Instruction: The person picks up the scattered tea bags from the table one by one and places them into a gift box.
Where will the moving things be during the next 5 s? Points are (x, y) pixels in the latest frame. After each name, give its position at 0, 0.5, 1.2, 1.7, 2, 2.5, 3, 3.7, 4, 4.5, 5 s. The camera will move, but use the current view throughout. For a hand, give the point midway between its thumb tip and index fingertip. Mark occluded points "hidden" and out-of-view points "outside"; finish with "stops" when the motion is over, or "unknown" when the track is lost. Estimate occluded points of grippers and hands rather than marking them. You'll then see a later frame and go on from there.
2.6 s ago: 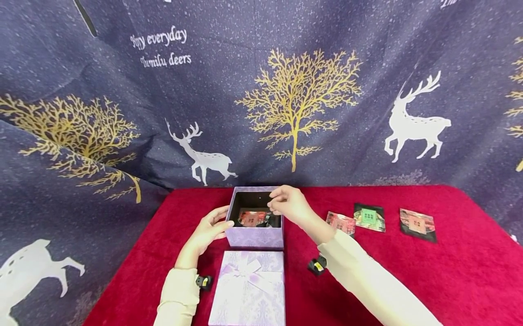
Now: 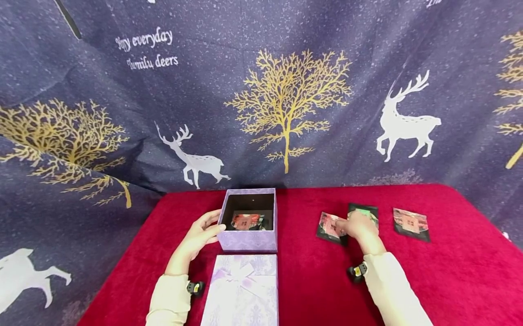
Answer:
red tea bag: (332, 228) (331, 228) (330, 228) (327, 227) (327, 227) (327, 226) (326, 221) (311, 208) (304, 203) (289, 205) (274, 199)
right hand: (343, 229) (341, 231) (340, 230) (343, 228) (344, 227) (339, 224) (335, 218) (324, 207) (319, 205) (303, 205) (287, 196)

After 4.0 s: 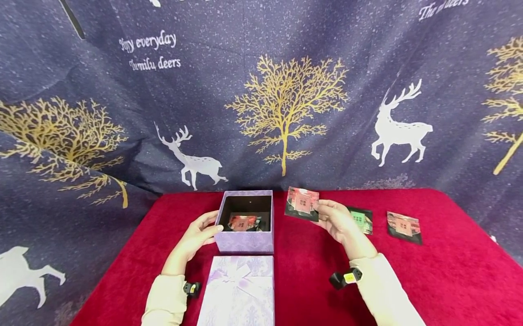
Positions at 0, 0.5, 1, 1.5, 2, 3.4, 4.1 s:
red tea bag: (302, 204) (287, 205) (273, 199) (258, 201) (249, 208) (239, 220) (239, 220)
right hand: (316, 207) (301, 206) (285, 198) (268, 198) (256, 204) (268, 204) (315, 193)

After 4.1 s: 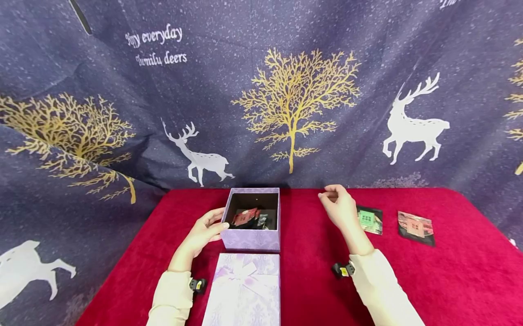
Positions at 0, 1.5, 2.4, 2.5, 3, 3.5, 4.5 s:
green tea bag: (369, 220) (369, 220) (364, 218) (365, 218) (363, 217) (359, 218) (348, 215)
right hand: (323, 192) (376, 203) (379, 221) (378, 222) (377, 222) (373, 220) (359, 212)

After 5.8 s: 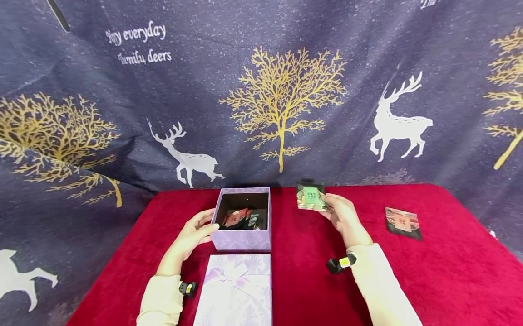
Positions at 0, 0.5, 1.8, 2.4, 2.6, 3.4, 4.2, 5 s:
green tea bag: (311, 196) (296, 194) (243, 206) (231, 219) stops
right hand: (324, 197) (306, 193) (251, 199) (238, 206) (236, 209) (258, 206) (304, 202) (365, 196)

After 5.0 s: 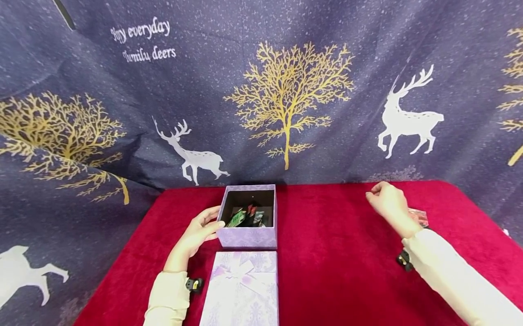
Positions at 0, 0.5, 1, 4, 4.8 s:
right hand: (372, 194) (403, 201) (419, 212) unknown

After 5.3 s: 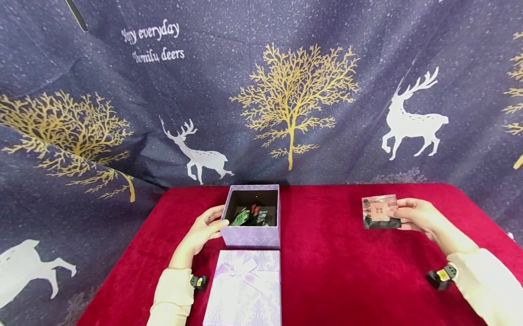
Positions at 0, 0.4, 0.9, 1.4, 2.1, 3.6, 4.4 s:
pink and black tea bag: (381, 211) (364, 206) (340, 201) (317, 196) (289, 194) (248, 203) (242, 214)
right hand: (389, 211) (373, 205) (348, 200) (325, 194) (298, 191) (254, 201) (252, 202)

